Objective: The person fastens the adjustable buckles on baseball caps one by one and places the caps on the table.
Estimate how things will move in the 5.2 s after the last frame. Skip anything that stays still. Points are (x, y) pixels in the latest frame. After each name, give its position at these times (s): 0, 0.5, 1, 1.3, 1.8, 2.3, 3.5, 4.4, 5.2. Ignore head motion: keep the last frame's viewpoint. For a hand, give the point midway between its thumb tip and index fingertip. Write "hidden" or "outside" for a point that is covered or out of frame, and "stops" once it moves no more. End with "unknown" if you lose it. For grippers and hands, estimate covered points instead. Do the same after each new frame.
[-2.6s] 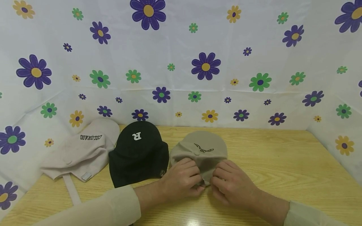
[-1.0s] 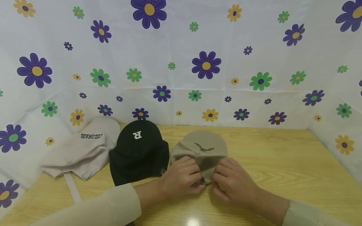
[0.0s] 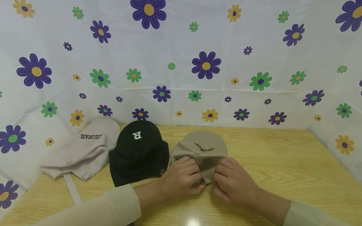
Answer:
right hand: (208, 178) (209, 177) (210, 177) (210, 177) (210, 177) (211, 177) (212, 177) (213, 175) (213, 173)

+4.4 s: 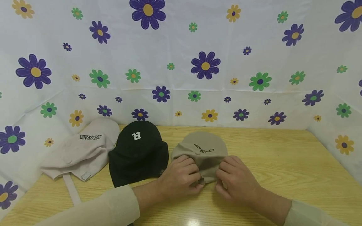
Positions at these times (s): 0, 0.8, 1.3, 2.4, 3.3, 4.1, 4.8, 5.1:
right hand: (212, 176) (213, 173) (215, 172) (200, 173) (199, 179) (203, 176) (198, 176) (197, 175)

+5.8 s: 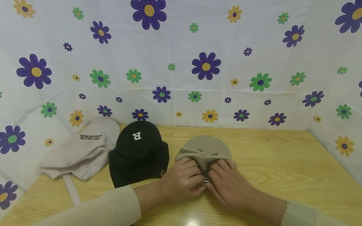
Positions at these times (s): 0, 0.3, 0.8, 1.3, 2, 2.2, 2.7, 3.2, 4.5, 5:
tan Colorado baseball cap: (204, 158) (204, 158) (204, 157) (205, 156) (209, 155) (212, 155) (221, 154) (237, 152) (285, 151) (299, 151)
left hand: (197, 177) (198, 176) (197, 174) (196, 173) (196, 173) (193, 173) (181, 169) (170, 165) (134, 159) (130, 157)
right hand: (201, 177) (202, 175) (201, 173) (203, 173) (208, 172) (210, 171) (219, 169) (234, 166) (277, 162) (289, 160)

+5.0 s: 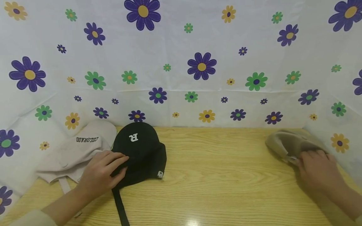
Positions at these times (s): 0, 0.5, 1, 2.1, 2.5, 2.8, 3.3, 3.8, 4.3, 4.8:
black baseball cap with white R: (137, 155) (137, 156) (136, 155) (148, 156) (150, 155) (153, 155) (163, 156) (172, 156) (182, 157) (197, 157)
left hand: (126, 159) (126, 159) (126, 161) (138, 162) (140, 160) (145, 160) (154, 161) (163, 161) (173, 161) (187, 162)
right hand: (286, 159) (287, 157) (281, 162) (263, 165) (259, 165) (254, 165) (246, 166) (236, 167) (225, 168) (214, 176)

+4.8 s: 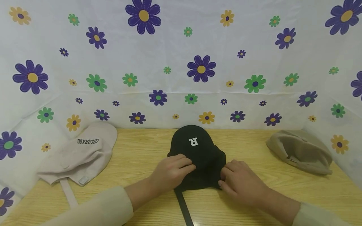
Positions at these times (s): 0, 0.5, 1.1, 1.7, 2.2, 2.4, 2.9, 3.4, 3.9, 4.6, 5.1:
left hand: (186, 163) (183, 168) (161, 177) (181, 188) (180, 191) (181, 199) (183, 209) (185, 207) (185, 196) (185, 190) (183, 189)
right hand: (214, 177) (214, 181) (214, 180) (212, 181) (211, 179) (210, 179) (210, 177) (211, 177) (209, 177) (203, 181) (205, 179)

